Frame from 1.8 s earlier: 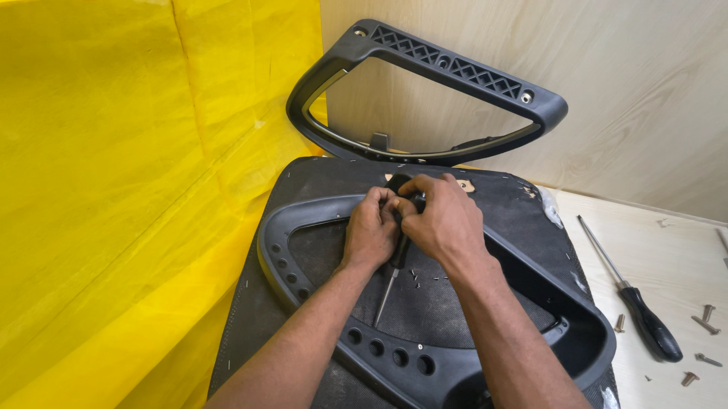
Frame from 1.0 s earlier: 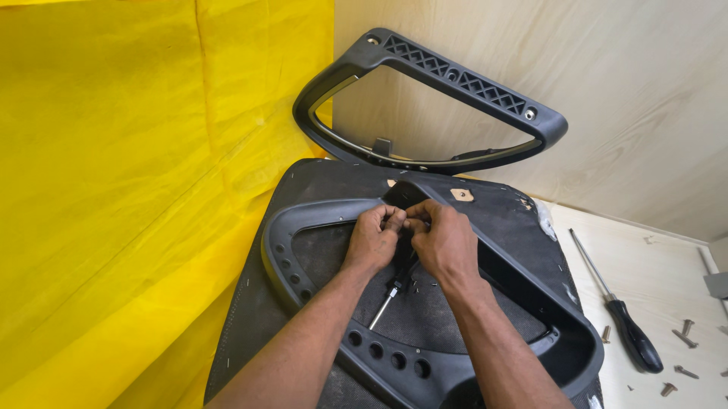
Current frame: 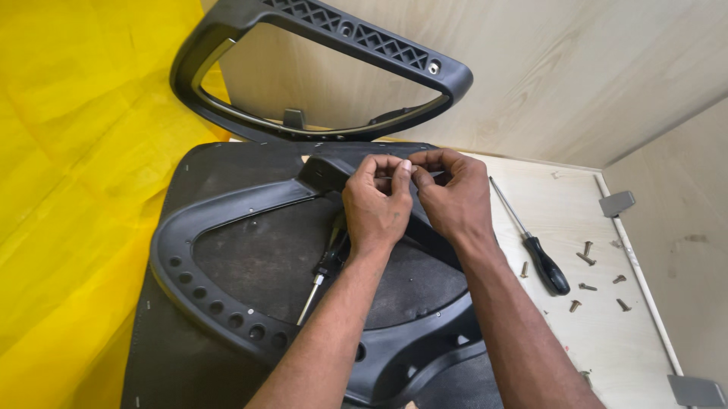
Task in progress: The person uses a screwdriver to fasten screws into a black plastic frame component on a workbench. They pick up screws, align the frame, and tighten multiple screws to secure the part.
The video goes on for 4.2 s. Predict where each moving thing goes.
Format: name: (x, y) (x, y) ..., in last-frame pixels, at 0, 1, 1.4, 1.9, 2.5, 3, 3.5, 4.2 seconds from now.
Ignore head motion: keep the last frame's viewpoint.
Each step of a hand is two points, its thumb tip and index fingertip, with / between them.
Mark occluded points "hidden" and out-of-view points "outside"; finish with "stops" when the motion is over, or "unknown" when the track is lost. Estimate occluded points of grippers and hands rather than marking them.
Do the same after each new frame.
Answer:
black-handled screwdriver: (323, 269) (323, 269) (323, 269) (323, 269) (323, 269) (331, 267) (325, 229) (276, 168)
small silver screw: (412, 172) hidden hidden hidden (357, 249) (327, 240) (315, 203) hidden
left hand: (406, 164)/(401, 170) (554, 234)/(542, 235) (484, 200)/(475, 203) (378, 260)/(374, 268) (348, 256)/(349, 254) (319, 251)/(329, 233) (306, 210)/(310, 202) (255, 209)/(248, 198)
right hand: (415, 169)/(414, 162) (545, 230)/(543, 236) (485, 208)/(479, 207) (397, 266)/(395, 260) (362, 256)/(366, 241) (326, 243)/(368, 214) (338, 193)/(376, 175) (287, 157)/(322, 106)

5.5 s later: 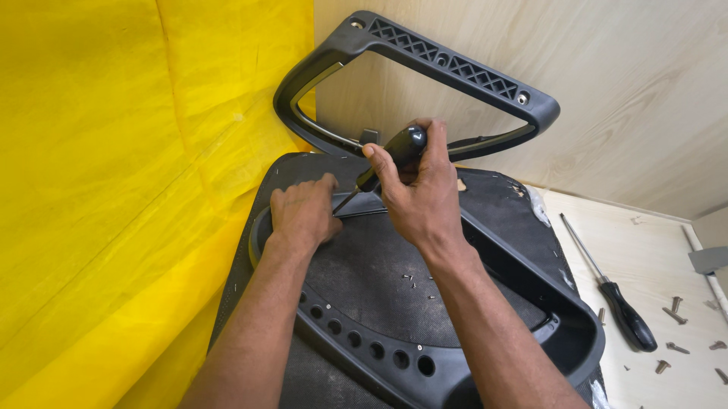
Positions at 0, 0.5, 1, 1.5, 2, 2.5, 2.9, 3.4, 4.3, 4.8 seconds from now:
black-handled screwdriver: (371, 180) (373, 180) (370, 178) (368, 178) (369, 178) (362, 180) (363, 177) (352, 180) (361, 177) (367, 178)
left hand: (331, 227)/(333, 191) (342, 221)/(332, 200) (338, 222)/(332, 210) stops
right hand: (366, 147)/(402, 138) (373, 150)/(402, 132) (366, 150)/(391, 129) (368, 152)/(392, 123) (370, 151)/(399, 121) (355, 163)/(386, 126) (365, 144)/(386, 121) (344, 168)/(350, 120) (370, 155)/(373, 116) (374, 157)/(382, 116)

